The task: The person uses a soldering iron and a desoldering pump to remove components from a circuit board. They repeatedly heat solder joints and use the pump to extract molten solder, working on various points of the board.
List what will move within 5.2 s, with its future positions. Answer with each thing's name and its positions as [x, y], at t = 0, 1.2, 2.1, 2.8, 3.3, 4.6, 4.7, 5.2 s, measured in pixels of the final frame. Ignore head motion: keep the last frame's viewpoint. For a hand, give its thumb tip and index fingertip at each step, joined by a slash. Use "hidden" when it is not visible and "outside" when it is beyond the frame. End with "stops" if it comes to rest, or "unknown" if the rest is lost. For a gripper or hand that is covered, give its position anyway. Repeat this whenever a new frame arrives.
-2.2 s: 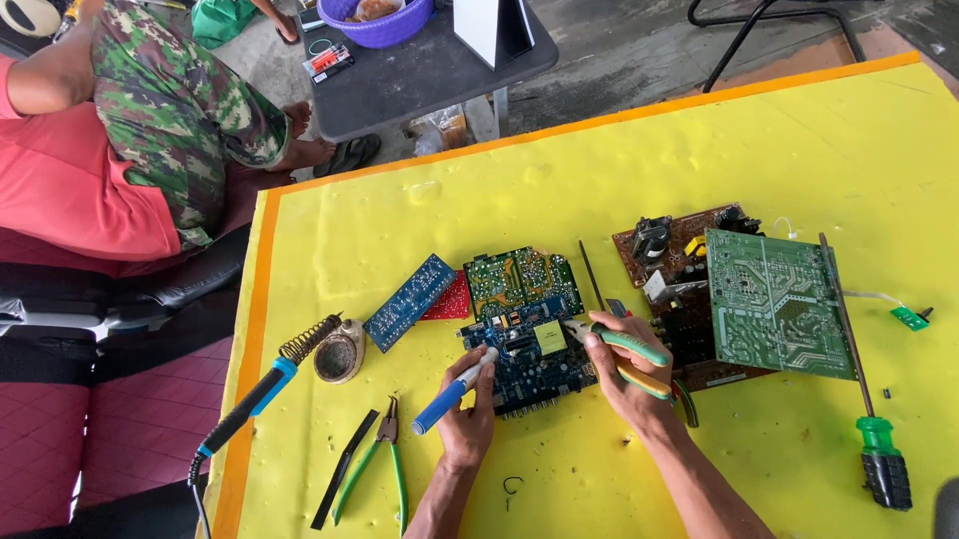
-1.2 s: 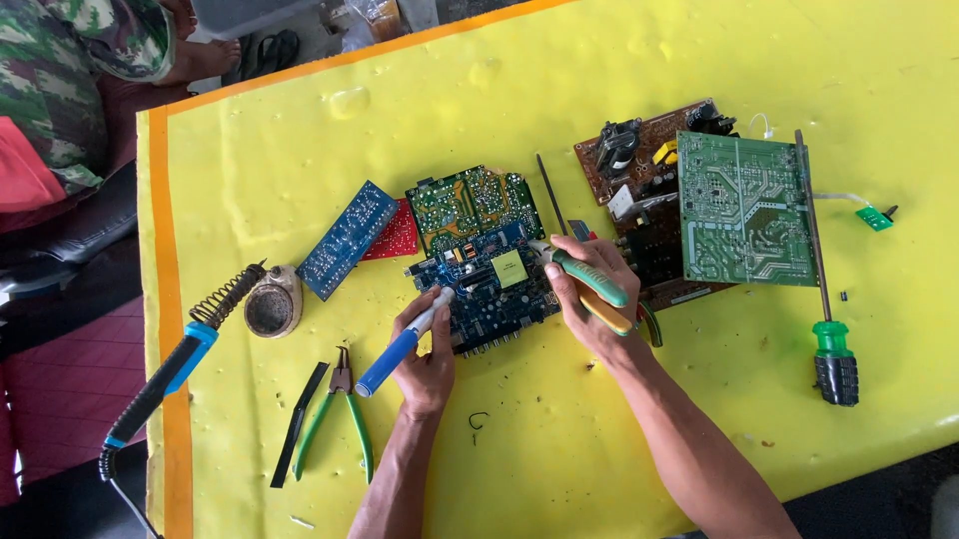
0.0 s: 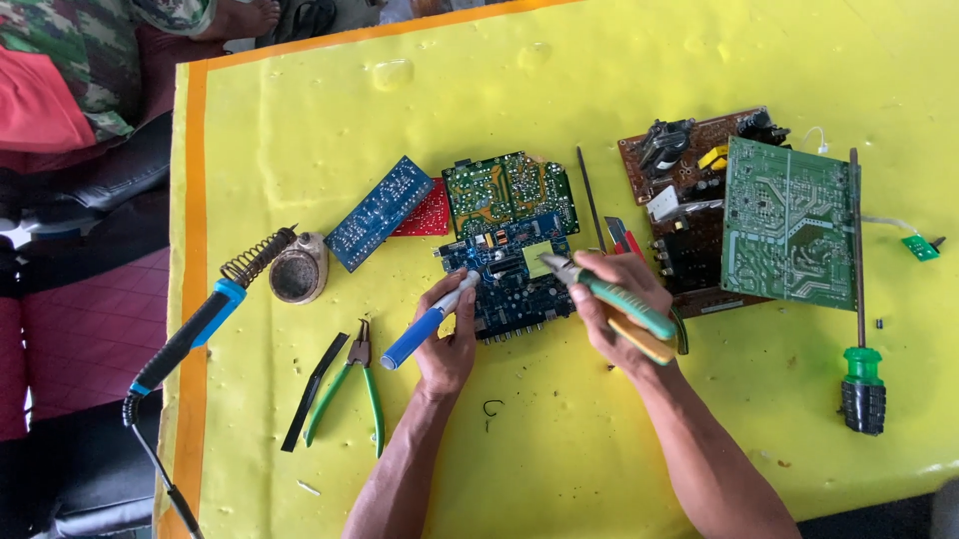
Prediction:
blue and white pen-shaped tool: [429, 320] [432, 311] [434, 312] [448, 317] [446, 323] stops
pliers with green and orange handles: [611, 302] [565, 313] [564, 315] [561, 317] [561, 316] [560, 319] [562, 318] [585, 307]
right hand: [577, 281]/[581, 252] [532, 301]/[532, 279] [531, 301]/[531, 279] [529, 305]/[529, 282] [527, 306]/[527, 283] [525, 306]/[523, 284] [526, 309]/[525, 284] [557, 290]/[558, 264]

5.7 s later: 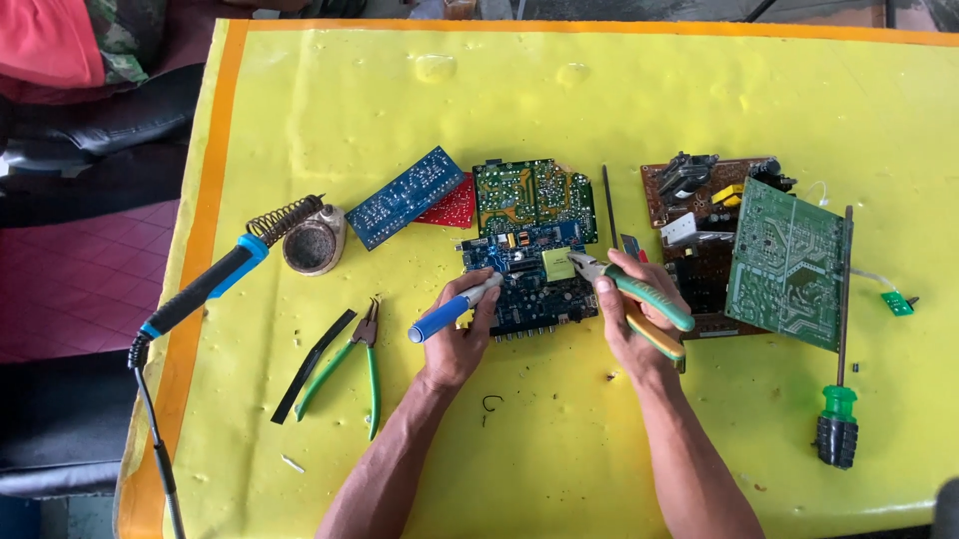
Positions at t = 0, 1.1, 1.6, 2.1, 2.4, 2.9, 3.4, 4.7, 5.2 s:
pliers with green and orange handles: [632, 299] [633, 293] [637, 292] [638, 293] [637, 293] [637, 294] [590, 285] [577, 296] [575, 298]
right hand: [601, 281]/[612, 251] [605, 275]/[615, 248] [613, 272]/[623, 245] [614, 273]/[621, 249] [615, 273]/[620, 248] [614, 274]/[620, 247] [569, 269]/[572, 243] [564, 274]/[569, 247] [557, 282]/[571, 251]

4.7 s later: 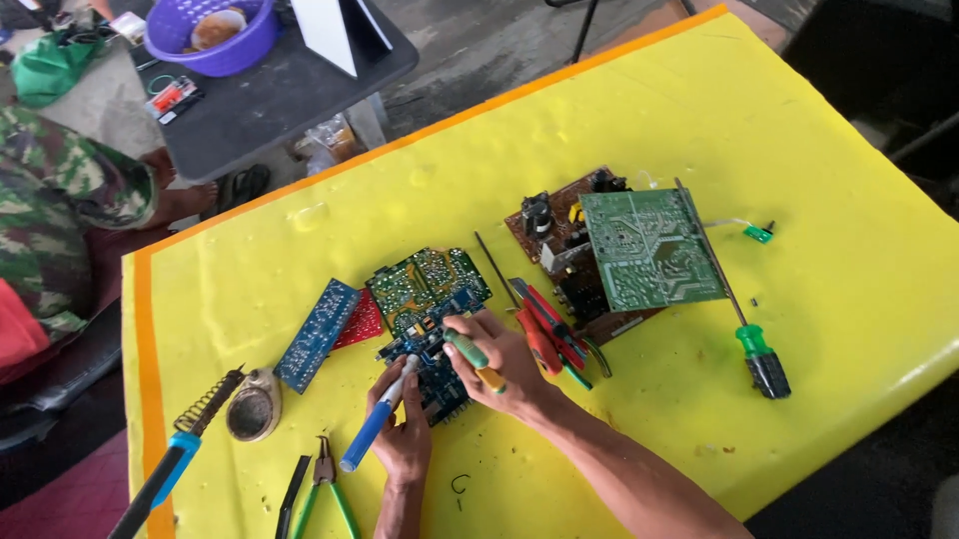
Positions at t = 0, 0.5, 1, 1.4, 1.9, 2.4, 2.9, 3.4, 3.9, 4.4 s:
pliers with green and orange handles: [470, 356] [470, 359] [471, 355] [476, 352] [480, 348] [478, 349] [490, 344] [488, 347] [513, 322] [515, 319]
right hand: [450, 344]/[447, 319] [449, 353]/[448, 322] [451, 346]/[450, 320] [452, 344]/[444, 324] [454, 341]/[448, 322] [453, 343]/[446, 325] [462, 332]/[458, 311] [457, 341]/[451, 323] [488, 311]/[485, 291] [486, 314]/[482, 294]

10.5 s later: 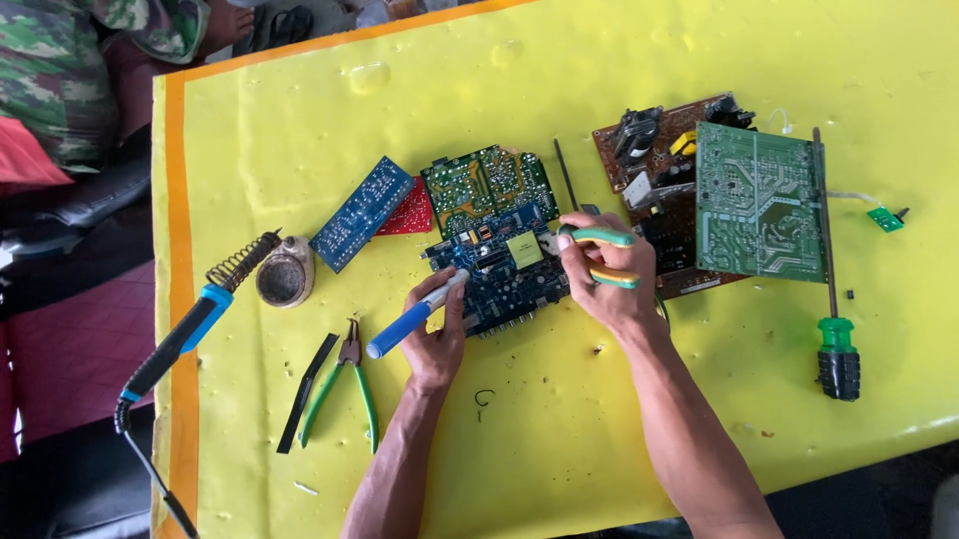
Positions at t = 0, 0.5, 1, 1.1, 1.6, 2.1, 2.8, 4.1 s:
pliers with green and orange handles: [592, 250] [581, 277] [555, 292] [559, 287] [561, 285] [572, 279] [579, 272] [593, 260]
left hand: [463, 288]/[451, 274] [465, 287]/[452, 275] [469, 300]/[458, 291] [470, 301]/[460, 290] [469, 300]/[458, 289] [473, 302]/[459, 295] [466, 298]/[451, 285] [466, 291]/[453, 279]
right hand: [565, 237]/[565, 221] [543, 264]/[536, 246] [521, 291]/[513, 276] [523, 285]/[517, 271] [526, 283]/[522, 268] [534, 277]/[527, 260] [545, 265]/[540, 249] [557, 254]/[554, 239]

